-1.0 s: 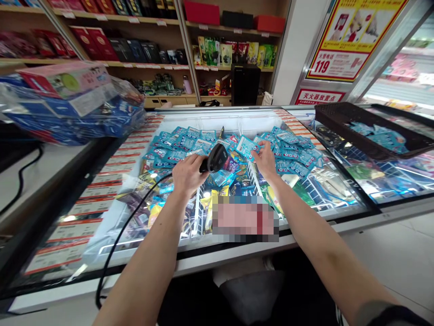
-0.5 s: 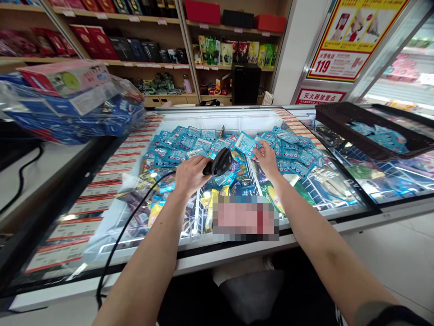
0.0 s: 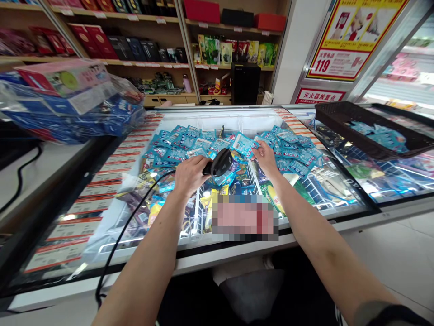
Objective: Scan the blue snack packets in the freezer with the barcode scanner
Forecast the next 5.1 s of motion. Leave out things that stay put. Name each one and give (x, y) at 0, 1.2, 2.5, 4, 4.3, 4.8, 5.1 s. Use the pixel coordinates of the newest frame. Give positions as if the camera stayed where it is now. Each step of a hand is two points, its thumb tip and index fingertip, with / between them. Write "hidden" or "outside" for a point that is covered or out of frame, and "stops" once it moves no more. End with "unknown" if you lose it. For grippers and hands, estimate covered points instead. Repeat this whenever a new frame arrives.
black corded barcode scanner: (220, 163) (214, 156) (204, 155) (213, 161) stops
blue snack packet: (243, 146) (255, 146) hidden hidden hidden hidden hidden
blue snack packet: hidden hidden (222, 152) (237, 142) stops
left hand: (211, 171)/(212, 163) (206, 165)/(206, 158) (197, 164)/(196, 157) (204, 170)/(205, 161) stops
right hand: (253, 150)/(253, 144) (261, 149)/(261, 146) (222, 161)/(223, 155) (248, 147)/(251, 144) stops

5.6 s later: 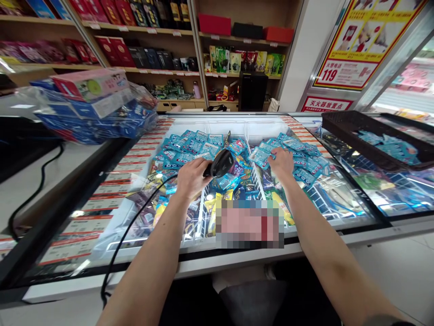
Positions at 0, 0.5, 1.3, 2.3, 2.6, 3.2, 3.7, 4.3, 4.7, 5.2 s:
black corded barcode scanner: (220, 165) (219, 166) (197, 167) (189, 162) (192, 164) (208, 166) (218, 166) (216, 167) (218, 168) (214, 170)
blue snack packet: hidden hidden hidden (218, 165) (222, 162) (239, 153) (241, 152) (240, 153) (240, 153) (257, 160)
left hand: (211, 173)/(213, 164) (210, 175)/(213, 164) (186, 177)/(188, 167) (180, 174)/(181, 165) (182, 176)/(183, 166) (197, 177)/(199, 167) (208, 176)/(209, 167) (206, 177)/(207, 168) (207, 178)/(208, 169) (203, 179)/(207, 169)
right hand: (271, 154)/(273, 151) (260, 163)/(261, 161) (250, 162)/(249, 160) (224, 165)/(229, 163) (223, 170)/(231, 156) (249, 156)/(249, 149) (249, 155)/(249, 149) (249, 156)/(250, 150) (249, 156)/(250, 150) (264, 160)/(265, 153)

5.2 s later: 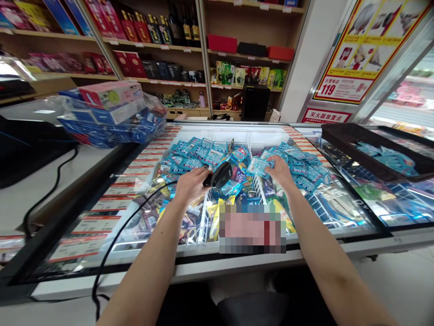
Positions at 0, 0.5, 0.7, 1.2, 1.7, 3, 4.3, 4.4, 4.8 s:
black corded barcode scanner: (220, 176) (219, 175) (217, 175) (210, 171) (201, 168) (204, 170) (224, 174) stops
blue snack packet: (260, 167) (267, 166) (268, 167) hidden hidden hidden hidden hidden hidden
blue snack packet: hidden hidden hidden hidden hidden (235, 172) (248, 160) stops
left hand: (209, 184)/(212, 174) (208, 182)/(211, 174) (207, 181)/(210, 173) (201, 179)/(202, 172) (192, 178)/(193, 170) (195, 178)/(196, 171) (213, 182)/(216, 174) stops
right hand: (267, 167)/(268, 161) (265, 168)/(266, 161) (267, 172)/(268, 163) (256, 167)/(255, 164) (233, 167)/(233, 158) (240, 169)/(241, 160) (255, 164)/(255, 157) stops

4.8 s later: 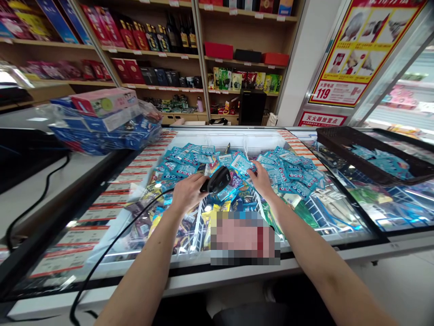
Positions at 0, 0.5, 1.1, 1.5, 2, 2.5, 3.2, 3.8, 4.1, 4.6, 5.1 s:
black corded barcode scanner: (218, 180) (215, 180) (210, 179) (206, 178) (207, 178) (208, 178) (210, 180) (211, 180) (211, 179) stops
blue snack packet: (242, 166) (252, 166) (256, 165) hidden hidden hidden hidden hidden hidden hidden hidden
blue snack packet: hidden hidden hidden hidden (231, 171) (234, 166) (234, 166) (235, 167) (235, 166) (253, 159) (256, 166)
left hand: (208, 189)/(210, 180) (204, 188)/(206, 180) (200, 187)/(202, 179) stops
right hand: (250, 170)/(250, 163) (258, 170)/(258, 163) (255, 169)/(252, 170) (230, 178)/(225, 168) (233, 175)/(237, 169) (239, 173)/(241, 163) (242, 170)/(244, 162) (242, 170)/(245, 162) (242, 170)/(245, 163) (258, 163)/(262, 157) (256, 166)/(263, 156)

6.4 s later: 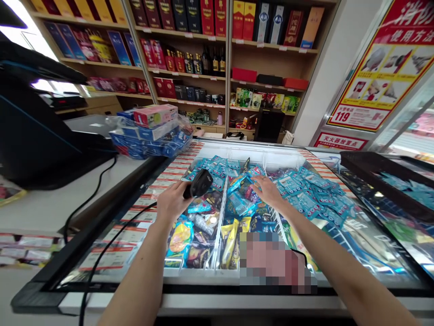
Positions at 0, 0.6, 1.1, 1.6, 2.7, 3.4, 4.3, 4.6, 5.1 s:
black corded barcode scanner: (200, 184) (193, 173) (206, 180) (215, 186) (223, 179) (249, 186) (254, 193) (253, 193) (243, 188)
bunch of blue snack packets: (220, 168) (215, 175) (223, 187) (234, 192) (261, 207) stops
blue snack packet: hidden hidden hidden hidden (255, 176) (280, 179) (278, 180) (283, 179) (317, 180)
left hand: (191, 194)/(191, 186) (187, 186)/(185, 176) (198, 190)/(197, 181) (205, 198)/(207, 187) (215, 191)/(216, 181) (239, 194)/(239, 186) (242, 201)/(245, 193) (241, 199)/(244, 191) (232, 196)/(234, 188)
right hand: (252, 185)/(251, 179) (210, 166)/(213, 160) (218, 174)/(216, 168) (243, 175)/(240, 169) (253, 186)/(261, 179) (289, 182)/(287, 179) (287, 184)/(285, 181) (293, 183)/(293, 178) (312, 186)/(312, 179)

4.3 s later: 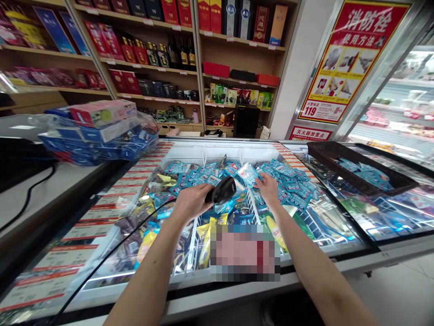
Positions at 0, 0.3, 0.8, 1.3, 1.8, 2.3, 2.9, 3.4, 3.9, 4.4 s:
black corded barcode scanner: (222, 191) (222, 191) (211, 187) (211, 188) (211, 188) (212, 188) (214, 189) stops
blue snack packet: (248, 176) (252, 174) (283, 172) hidden hidden hidden hidden hidden hidden hidden
blue snack packet: hidden hidden (235, 189) (235, 189) (235, 189) (234, 188) (244, 179) (247, 176) stops
left hand: (210, 200)/(214, 191) (209, 199)/(212, 190) (199, 197)/(202, 188) (199, 196)/(201, 188) (199, 197)/(201, 189) (200, 197)/(202, 188) (202, 199)/(204, 190) stops
right hand: (256, 179)/(256, 175) (261, 176)/(262, 171) (278, 178)/(279, 171) (246, 188)/(243, 180) (237, 198)/(235, 191) (241, 193)/(240, 184) (251, 183)/(251, 177) (255, 181)/(255, 176) stops

